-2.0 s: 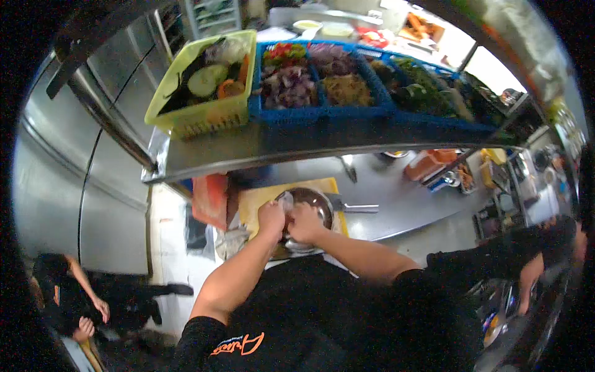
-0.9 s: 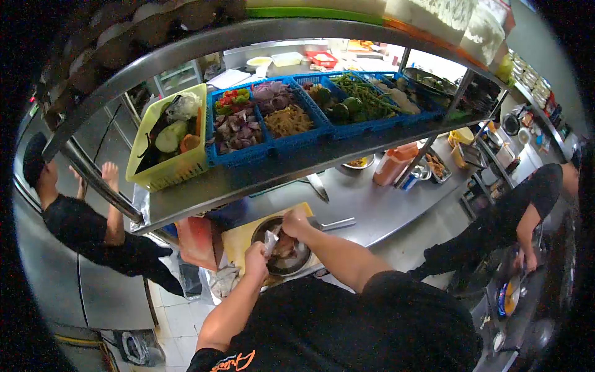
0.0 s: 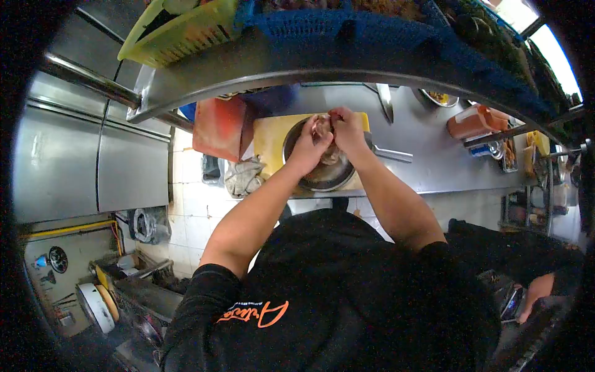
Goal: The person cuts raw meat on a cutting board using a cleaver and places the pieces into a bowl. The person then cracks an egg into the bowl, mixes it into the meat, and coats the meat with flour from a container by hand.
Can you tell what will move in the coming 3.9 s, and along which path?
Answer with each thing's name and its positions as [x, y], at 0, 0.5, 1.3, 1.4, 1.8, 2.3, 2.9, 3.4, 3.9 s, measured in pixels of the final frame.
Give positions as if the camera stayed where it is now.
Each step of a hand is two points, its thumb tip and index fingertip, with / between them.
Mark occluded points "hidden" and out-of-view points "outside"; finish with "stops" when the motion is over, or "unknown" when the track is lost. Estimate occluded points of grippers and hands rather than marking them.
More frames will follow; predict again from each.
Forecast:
stainless steel mixing bowl: [323, 158] [323, 158] [323, 158] [323, 158] [323, 158] [323, 158] [304, 158] [304, 159] [377, 127]
clear plastic meat bag: [324, 131] [329, 141] [243, 169] [215, 178] [190, 152] hidden hidden hidden hidden
small raw chicken drumstick: hidden hidden hidden hidden hidden hidden hidden [305, 153] [318, 129]
left hand: [327, 132]/[320, 117] [324, 130]/[324, 125] [236, 165]/[236, 160] [204, 176]/[203, 172] [188, 157]/[187, 156] [205, 166]/[205, 165] [291, 157]/[288, 149] [294, 152]/[289, 153] [311, 136]/[306, 137]
right hand: [332, 120]/[331, 115] [342, 135]/[339, 126] [314, 161]/[313, 146] [315, 156]/[314, 140] [314, 153]/[315, 142] [350, 176]/[355, 174] [334, 169]/[331, 161] [329, 163]/[337, 155] [403, 141]/[406, 134]

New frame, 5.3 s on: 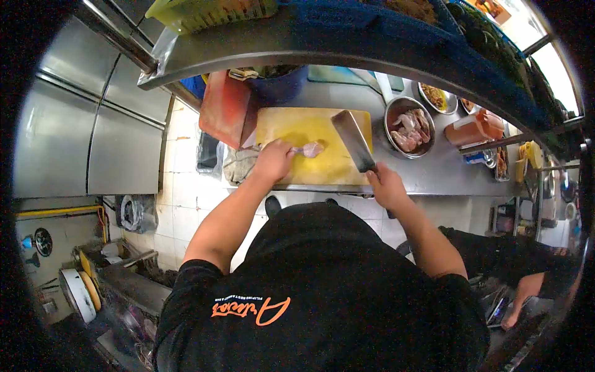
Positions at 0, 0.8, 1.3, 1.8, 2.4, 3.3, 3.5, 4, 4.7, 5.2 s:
steel cleaver: [356, 146] [355, 138] [375, 144] [438, 194] [448, 200] [365, 156] [354, 139] [390, 182] [372, 161] [461, 174]
small raw chicken drumstick: [310, 150] [312, 148] [313, 148] [389, 116] [392, 112] [392, 112] [392, 112] [392, 112] [392, 112] hidden
pink raw chicken piece: [403, 141] [403, 141] [403, 141] [403, 141] [448, 141] [370, 150] [367, 149] [369, 152] [363, 151] [463, 133]
left hand: [293, 154]/[291, 149] [296, 149]/[297, 146] [304, 153]/[302, 146] [400, 119]/[394, 110] [412, 133]/[407, 130] [349, 148]/[345, 142] [347, 149]/[346, 143] [345, 150]/[339, 148] [339, 148]/[336, 146] [416, 115]/[411, 113]
right hand: [370, 175]/[374, 172] [365, 174]/[369, 175] [380, 176]/[387, 177] [427, 216]/[426, 217] [436, 222]/[435, 223] [378, 180]/[378, 176] [370, 165]/[368, 161] [401, 204]/[402, 200] [386, 187]/[385, 182] [454, 199]/[452, 198]

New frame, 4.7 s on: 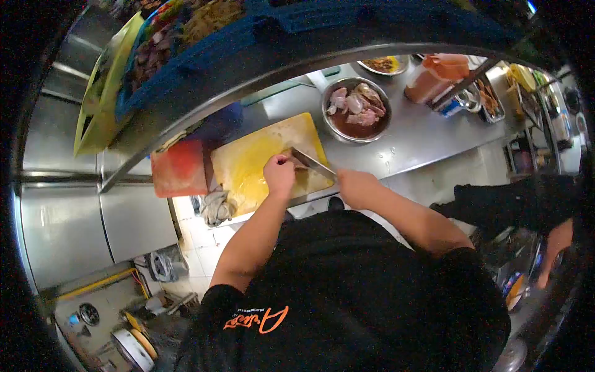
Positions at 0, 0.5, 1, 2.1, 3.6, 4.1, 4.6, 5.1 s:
steel cleaver: [317, 166] [423, 142] [421, 192] [310, 149] [317, 168] [320, 170] [325, 171] [316, 175]
pink raw chicken piece: [296, 164] [353, 104] hidden hidden hidden hidden hidden hidden
left hand: [289, 162]/[288, 160] [346, 97]/[340, 98] [355, 106]/[351, 99] [285, 176]/[276, 171] [271, 179]/[268, 181] [274, 183]/[274, 186] stops
right hand: [343, 186]/[343, 180] [428, 172]/[429, 170] [424, 218]/[425, 217] [335, 171]/[340, 167] [339, 178]/[344, 173] [346, 187]/[350, 180] [347, 189]/[352, 181] [339, 194]/[344, 190]

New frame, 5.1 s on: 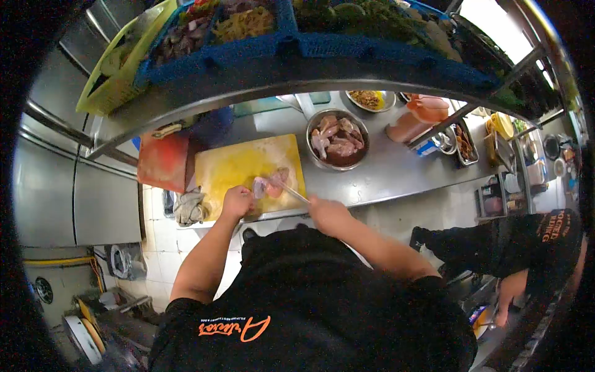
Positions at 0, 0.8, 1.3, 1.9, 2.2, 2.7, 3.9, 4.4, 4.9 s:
steel cleaver: [292, 192] [373, 189] [388, 214] [377, 193] [310, 183] [285, 180] [363, 199] [383, 202] [392, 233]
large raw chicken leg piece: [269, 186] [331, 129] [329, 126] [329, 126] [329, 126] [329, 126] [329, 126] hidden hidden
raw chicken thigh piece: [341, 148] [341, 148] [343, 147] [327, 149] [278, 177] [272, 183] [279, 168] [339, 141] [353, 153]
left hand: [252, 195]/[251, 197] [326, 120]/[322, 118] [345, 150]/[344, 145] [319, 154]/[325, 148] [271, 186]/[280, 182] [268, 189]/[275, 184] [280, 173]/[272, 170] [336, 143]/[331, 138] [348, 133]/[348, 128]
right hand: [311, 212]/[316, 209] [372, 211]/[375, 209] [380, 234]/[382, 231] [373, 218]/[373, 216] [329, 203]/[331, 198] [307, 203]/[307, 193] [370, 221]/[372, 217] [384, 225]/[384, 224] [388, 253]/[389, 252]

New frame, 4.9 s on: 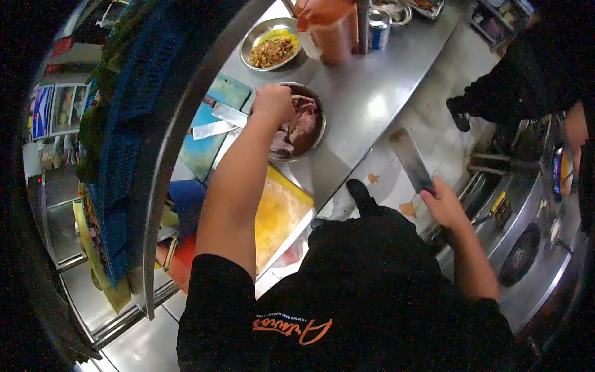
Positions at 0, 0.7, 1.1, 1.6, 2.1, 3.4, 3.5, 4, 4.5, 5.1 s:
stainless steel mixing bowl: [288, 122] [288, 122] [288, 122] [288, 122] [288, 122] [259, 171] [255, 196] [248, 301] [223, 313] [181, 303]
steel cleaver: [415, 166] [393, 149] [357, 144] [354, 147] [292, 139] [239, 225] [202, 257] hidden hidden hidden
raw chicken piece with loose skin: [299, 102] [275, 118] [274, 125] [268, 137] [245, 164] hidden hidden hidden hidden hidden
left hand: [286, 105]/[284, 99] [270, 105]/[278, 105] [282, 135]/[273, 135] [265, 149]/[256, 150] [229, 160]/[229, 160] [254, 206]/[257, 200] [252, 231]/[253, 223] [266, 316]/[261, 310] [237, 325]/[234, 322] [189, 311]/[194, 315]
right hand: [424, 193]/[425, 188] [406, 177]/[408, 169] [382, 171]/[381, 160] [372, 172]/[373, 164] [312, 157]/[315, 149] [282, 250]/[275, 234] [233, 275]/[229, 258] [143, 227]/[150, 233] [213, 325]/[207, 315] [186, 307]/[174, 293]

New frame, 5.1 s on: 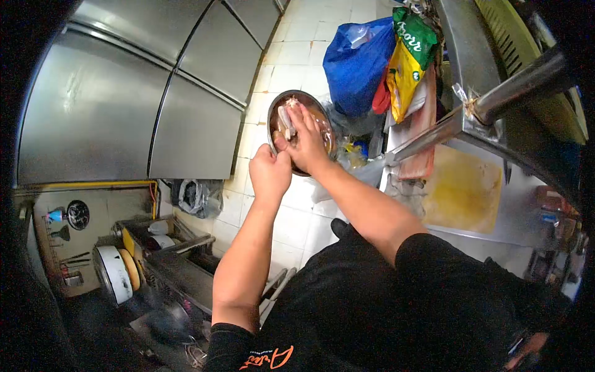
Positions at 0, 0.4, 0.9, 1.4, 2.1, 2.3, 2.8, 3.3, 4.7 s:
stainless steel mixing bowl: [299, 132] [317, 113] [313, 103] [286, 140] [278, 151] [271, 157] [249, 168] [239, 171] [254, 165]
white egg: hidden hidden hidden hidden hidden hidden hidden [279, 124] [193, 101]
left hand: [282, 151]/[276, 163] [301, 129]/[295, 137] [303, 115]/[293, 118] [259, 157]/[263, 151] [255, 174]/[263, 161] [250, 182]/[257, 169] [231, 189]/[236, 186] [227, 195]/[229, 188] [237, 184]/[240, 180]
right hand: [277, 140]/[289, 107] [298, 119]/[316, 91] [303, 109]/[323, 87] [266, 134]/[276, 115] unknown

